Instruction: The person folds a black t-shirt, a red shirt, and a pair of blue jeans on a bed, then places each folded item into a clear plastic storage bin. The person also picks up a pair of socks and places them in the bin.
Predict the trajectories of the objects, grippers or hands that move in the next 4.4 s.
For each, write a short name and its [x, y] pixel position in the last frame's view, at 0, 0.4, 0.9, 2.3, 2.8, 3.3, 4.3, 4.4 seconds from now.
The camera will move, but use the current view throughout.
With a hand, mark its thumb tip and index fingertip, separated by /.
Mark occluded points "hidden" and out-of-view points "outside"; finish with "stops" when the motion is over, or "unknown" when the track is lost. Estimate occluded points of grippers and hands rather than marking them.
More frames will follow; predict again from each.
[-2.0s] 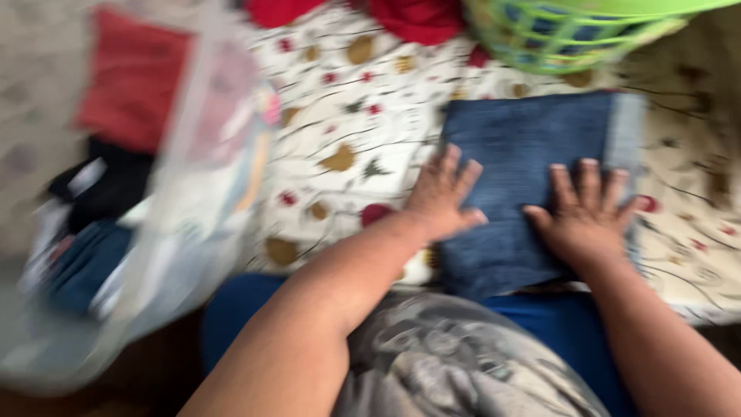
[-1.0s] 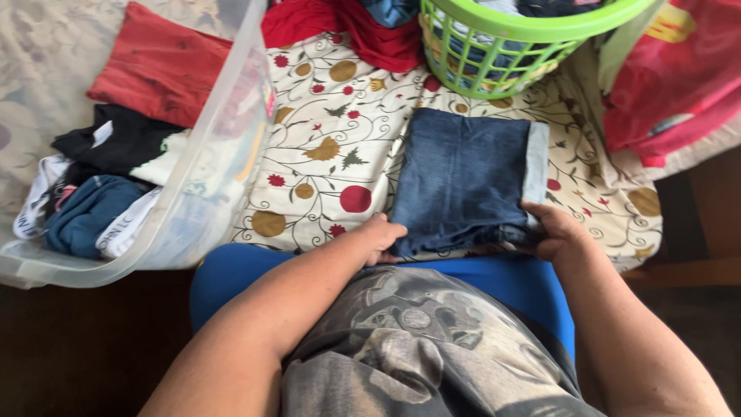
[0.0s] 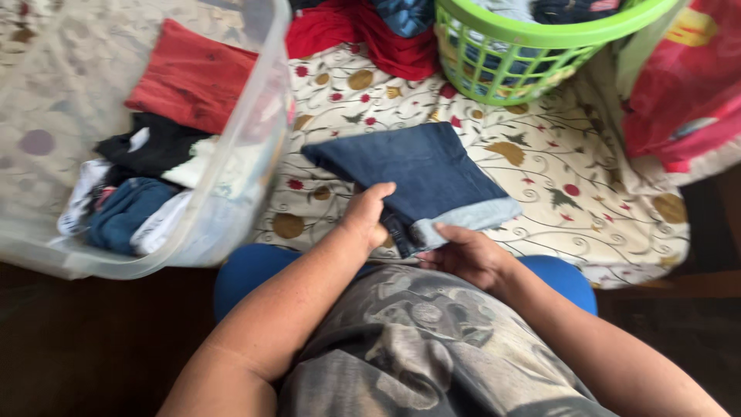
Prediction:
folded blue jeans: [415, 180] [352, 152] [162, 15] [197, 102] [187, 87] [182, 100] stops
left hand: [395, 185]/[399, 178] [352, 142]/[351, 119] outside [193, 145]/[208, 154] [194, 137]/[126, 89] [204, 162]/[143, 125] [201, 164]/[148, 131] [198, 149]/[147, 121]
right hand: [442, 222]/[425, 236] [484, 201]/[428, 210] [438, 212]/[406, 213] [446, 221]/[428, 223] [430, 240]/[428, 227] [347, 218]/[326, 180] [263, 167]/[236, 146] [266, 165]/[242, 148]

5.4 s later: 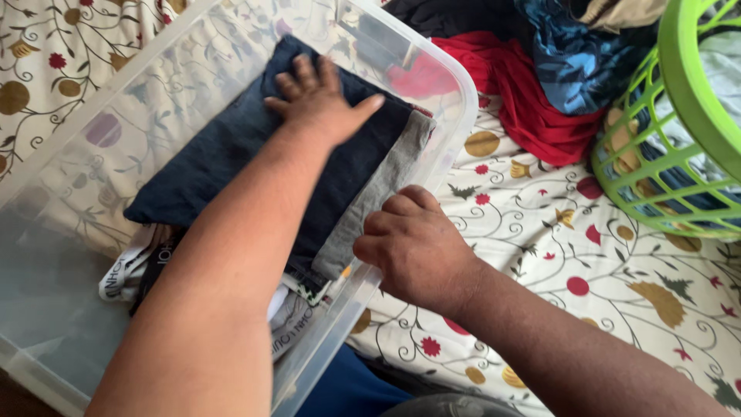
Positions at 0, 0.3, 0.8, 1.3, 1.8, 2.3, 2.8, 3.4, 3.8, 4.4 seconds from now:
clear plastic storage bin: [232, 208] [217, 219] [206, 245] [263, 177] [237, 148] [275, 137] stops
green laundry basket: [677, 122] [677, 122] [677, 122] [677, 122] [677, 122] [677, 122] [677, 122] outside outside [728, 174]
left hand: [378, 106]/[329, 57] [422, 162]/[408, 112] [329, 302]/[348, 252] [351, 324]/[345, 261] [367, 314]/[363, 254] [432, 369]/[462, 322] [472, 343]/[491, 294] [486, 352]/[494, 295] [666, 311]/[736, 282] [635, 317]/[674, 304]
right hand: [383, 270]/[370, 258] [384, 272]/[369, 262] [368, 279]/[337, 235] outside/[516, 375] outside outside [674, 385]/[695, 349] outside [736, 323]/outside outside

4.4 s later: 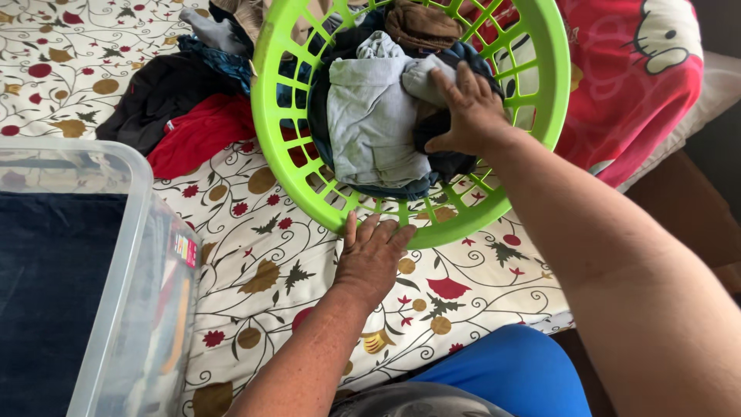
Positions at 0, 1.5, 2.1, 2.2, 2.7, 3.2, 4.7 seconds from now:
rolled light gray socks: [426, 79] [389, 178] [382, 187] [363, 191] [351, 210] [344, 227] [305, 317]
rolled navy socks: [454, 98] [404, 220] [396, 219] [387, 222] [381, 249] [370, 262] outside
brown socks: [421, 25] [421, 25] [421, 36] [427, 33] [411, 30] [396, 55] [384, 407]
left hand: [396, 253]/[411, 227] [408, 200]/[395, 176] [395, 210]/[384, 184] [378, 211]/[372, 184] [351, 226]/[350, 206] [344, 241]/[345, 221] [301, 411]/[297, 350]
right hand: [431, 151]/[434, 68] [437, 156]/[435, 150] [435, 52]/[443, 30] [438, 59]/[447, 39] [416, 76]/[434, 20] [405, 69]/[408, 47] [393, 398]/[375, 342]

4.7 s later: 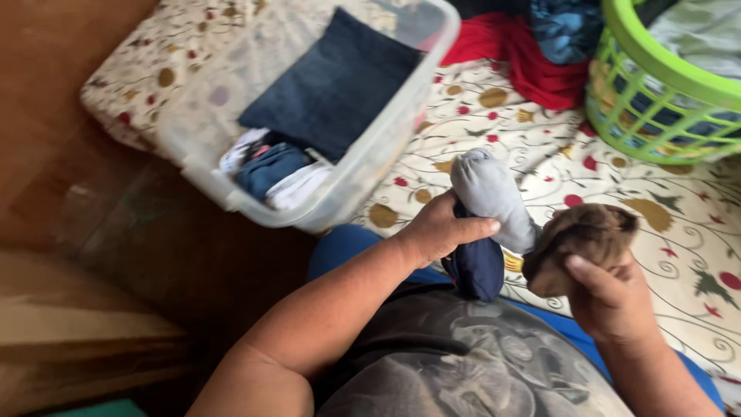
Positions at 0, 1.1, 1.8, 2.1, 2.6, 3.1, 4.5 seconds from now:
rolled light gray socks: [492, 197] [308, 107] [322, 141] [327, 154] [335, 172] hidden [339, 190]
rolled navy socks: [475, 261] [259, 160] [297, 193] [291, 188] [284, 197] [250, 176] [258, 128]
brown socks: [579, 246] [475, 245] [472, 247] [470, 245] [468, 247] [470, 248] [474, 248]
left hand: [492, 225]/[494, 199] [301, 130]/[288, 103] [324, 195]/[310, 179] [318, 190]/[317, 181] [318, 199]/[316, 184] [318, 208]/[318, 179] [243, 139]/[246, 111]
right hand: [572, 261]/[573, 220] [477, 251]/[465, 229] [472, 254]/[463, 233] [471, 254]/[461, 234] [470, 255]/[461, 234] [472, 256]/[462, 235] [476, 254]/[467, 239]

